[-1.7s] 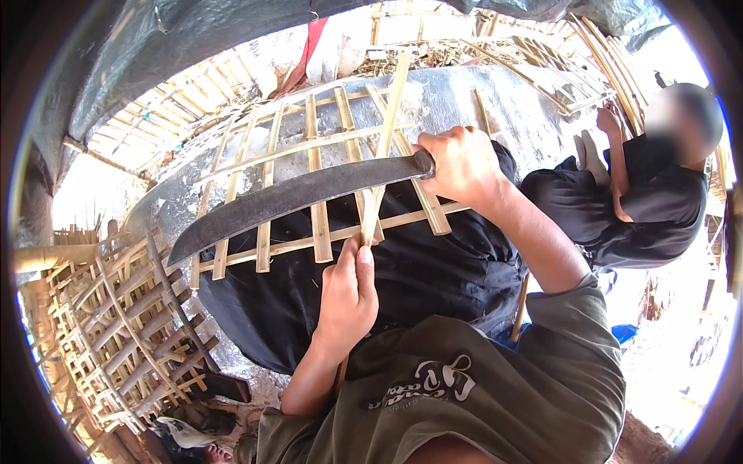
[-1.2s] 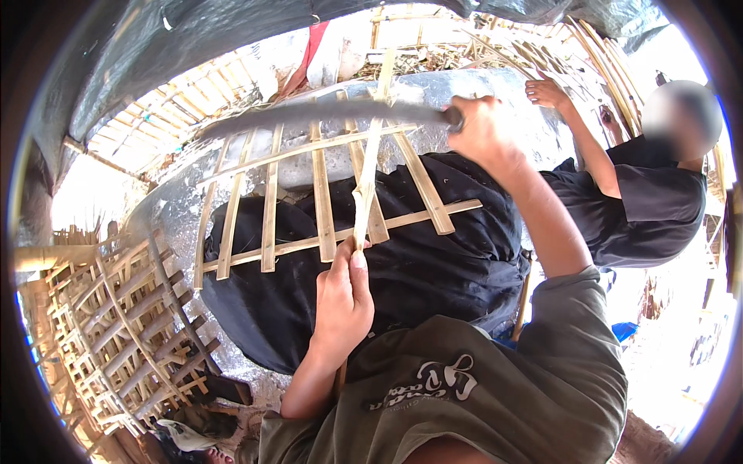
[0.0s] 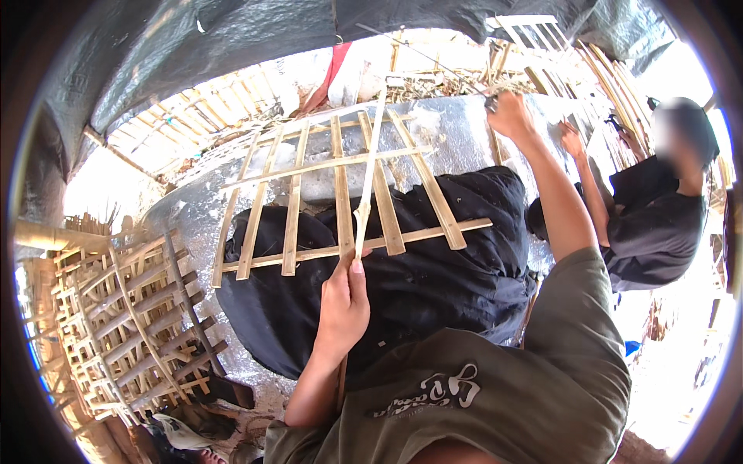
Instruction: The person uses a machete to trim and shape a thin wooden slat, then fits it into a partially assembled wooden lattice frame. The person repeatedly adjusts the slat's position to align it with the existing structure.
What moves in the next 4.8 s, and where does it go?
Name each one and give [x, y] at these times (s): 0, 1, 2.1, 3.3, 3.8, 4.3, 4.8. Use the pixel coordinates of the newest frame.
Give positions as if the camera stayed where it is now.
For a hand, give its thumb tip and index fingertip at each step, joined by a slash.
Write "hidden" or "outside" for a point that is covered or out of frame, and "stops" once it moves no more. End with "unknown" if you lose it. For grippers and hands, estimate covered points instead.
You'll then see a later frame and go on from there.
machete: [441, 66] [329, 187] [409, 132] [351, 145] [439, 75] [356, 136] [369, 126]
thin wooden slat: [363, 210] [382, 216] [369, 202] [386, 214] [367, 210] [395, 221] [389, 221]
left hand: [357, 262]/[365, 254] [378, 262]/[385, 266] [372, 253]/[367, 250] [390, 271]/[379, 258] [374, 261]/[362, 253] [394, 271]/[386, 256] [387, 268]/[384, 258]
right hand: [490, 110]/[492, 104] [431, 193]/[435, 177] [453, 139]/[459, 135] [452, 157]/[454, 152] [479, 123]/[491, 121] [457, 160]/[456, 154] [455, 148]/[456, 139]

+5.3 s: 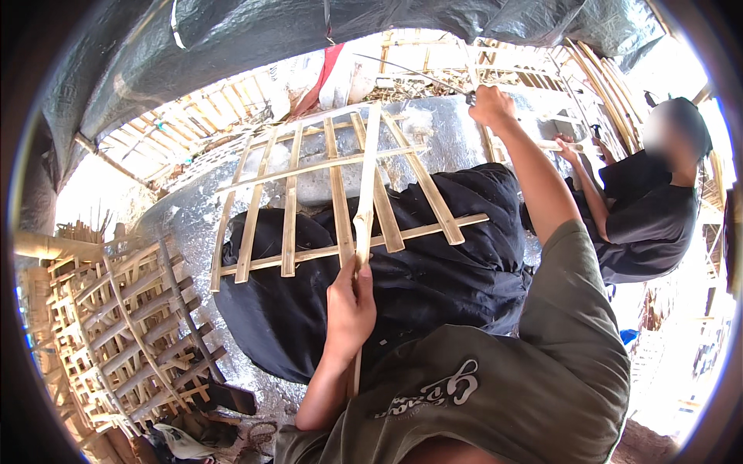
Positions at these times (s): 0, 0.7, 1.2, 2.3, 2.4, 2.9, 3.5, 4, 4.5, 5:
machete: [424, 75] [349, 157] [351, 197] [454, 98] [459, 78] [491, 63] [453, 98] [421, 102] [418, 109] [468, 84]
thin wooden slat: [363, 218] [386, 219] [389, 224] [370, 209] [353, 206] [300, 164] [282, 172] [279, 189] [280, 199] [277, 203]
left hand: [366, 267]/[364, 260] [374, 257]/[394, 263] [380, 263]/[395, 269] [358, 253]/[383, 258] [337, 246]/[368, 250] [288, 175]/[314, 179] [281, 170]/[291, 162] [270, 184]/[274, 173] [257, 180]/[265, 170] [252, 181]/[263, 181]
right hand: [472, 108]/[479, 100] [422, 179]/[440, 177] [440, 194]/[440, 187] [482, 138]/[490, 139] [475, 139]/[492, 148] [469, 96]/[482, 126] [445, 122]/[458, 141] [437, 129]/[449, 145] [434, 131]/[447, 149] [485, 119]/[490, 137]

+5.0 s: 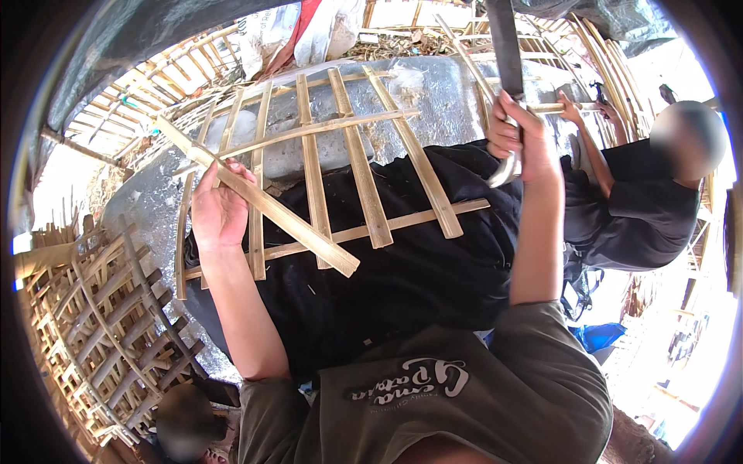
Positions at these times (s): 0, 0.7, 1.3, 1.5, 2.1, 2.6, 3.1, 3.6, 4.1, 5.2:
machete: [507, 52] [480, 116] [425, 110] stops
thin wooden slat: [241, 186] [240, 182] [239, 182] [238, 183] [241, 175] [229, 162] [226, 144] [266, 141] [282, 158] [305, 161]
left hand: [211, 162]/[224, 160] [212, 160]/[224, 160] [213, 161]/[223, 159] [213, 161]/[225, 159] [217, 162]/[225, 156] [232, 160]/[220, 145] [235, 151]/[229, 136] [278, 172]/[272, 154] [266, 188]/[258, 168] [192, 172]/[190, 197]
right hand: [502, 93]/[505, 115] [495, 160]/[496, 151] [496, 173]/[493, 162] [506, 173]/[502, 160] [548, 158]/[553, 148] [349, 185]/[341, 141] [359, 162]/[360, 139] [393, 133]/[388, 117] [403, 141]/[395, 129] [409, 137]/[420, 144]

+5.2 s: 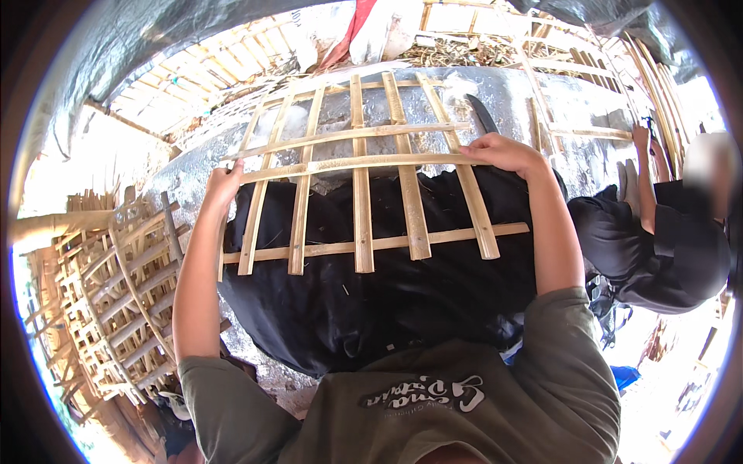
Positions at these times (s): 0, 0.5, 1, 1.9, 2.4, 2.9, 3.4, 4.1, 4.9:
thin wooden slat: [354, 162] [329, 82] [327, 84] [325, 87] [325, 82] [337, 89] [332, 94] [331, 104] [358, 117]
partly assembled wooden lattice frame: [358, 142] [331, 48] [327, 46] [321, 44] [317, 41] [329, 47] [325, 46] [326, 58] [333, 57]
left hand: [241, 160]/[237, 183] [171, 110]/[179, 134] [155, 63]/[141, 73] [205, 103]/[208, 118] [195, 108]/[196, 116] [210, 115]/[207, 113] [184, 129]/[211, 119] [176, 138]/[215, 127] [171, 149]/[214, 121]
right hand: [459, 150]/[470, 157] [479, 86]/[474, 73] [519, 30]/[513, 16] [480, 62]/[479, 62] [503, 52]/[502, 50] [518, 55]/[509, 63] [515, 61]/[510, 66] [513, 66]/[508, 66] [526, 73]/[512, 73]

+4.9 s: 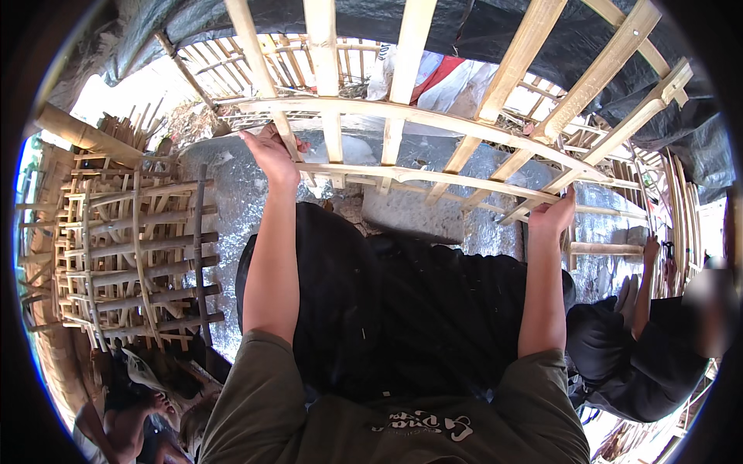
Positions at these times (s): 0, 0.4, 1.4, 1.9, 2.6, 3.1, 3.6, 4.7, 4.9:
thin wooden slat: [416, 175] [453, 213] [483, 219] [491, 220] [521, 167] [428, 27] [436, 46] [437, 51] [420, 70]
partly assembled wooden lattice frame: [424, 117] [424, 118] [427, 106] [419, 103] [426, 105] [424, 107] [437, 118] [439, 129] [432, 141]
left hand: [236, 133]/[287, 125] [244, 127]/[292, 125] [262, 124]/[283, 134] [264, 121]/[286, 130] [272, 122]/[286, 112] [267, 120]/[287, 130] [265, 124]/[285, 133] [187, 104]/[198, 91] [216, 72]/[217, 55]
right hand: [574, 184]/[563, 180] [571, 187]/[557, 183] [585, 178]/[556, 189] [568, 217]/[563, 204] [656, 234]/[650, 213] [631, 129]/[625, 120] [642, 132]/[627, 112] [651, 162]/[637, 152] [650, 164]/[638, 150]

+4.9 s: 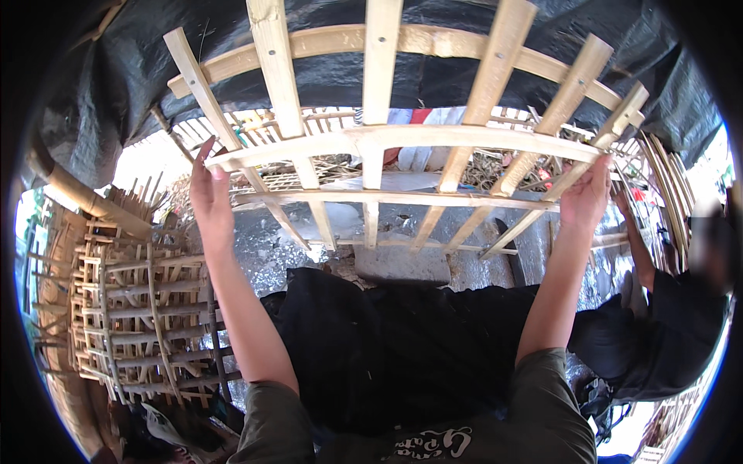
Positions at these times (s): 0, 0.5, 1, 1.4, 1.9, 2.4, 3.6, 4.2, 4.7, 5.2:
thin wooden slat: [383, 137] [359, 172] [359, 175] [351, 166] [346, 164] [345, 162] stops
partly assembled wooden lattice frame: [404, 197] [388, 218] [384, 218] stops
left hand: [217, 163]/[215, 145] [219, 196]/[207, 180] [216, 210]/[203, 206] [204, 205]/[201, 193] [198, 204]/[199, 187] [195, 203]/[192, 184] [189, 206]/[186, 187] [190, 202]/[186, 183] [185, 205]/[182, 187] [183, 204]/[185, 186]
right hand: [605, 157]/[591, 150] [618, 163]/[607, 146] [618, 165]/[608, 146] [610, 161]/[597, 145] [603, 161]/[590, 155] [600, 162]/[586, 159] [596, 159]/[580, 163] [595, 159]/[580, 165] [599, 157]/[585, 169] [599, 161]/[588, 162]

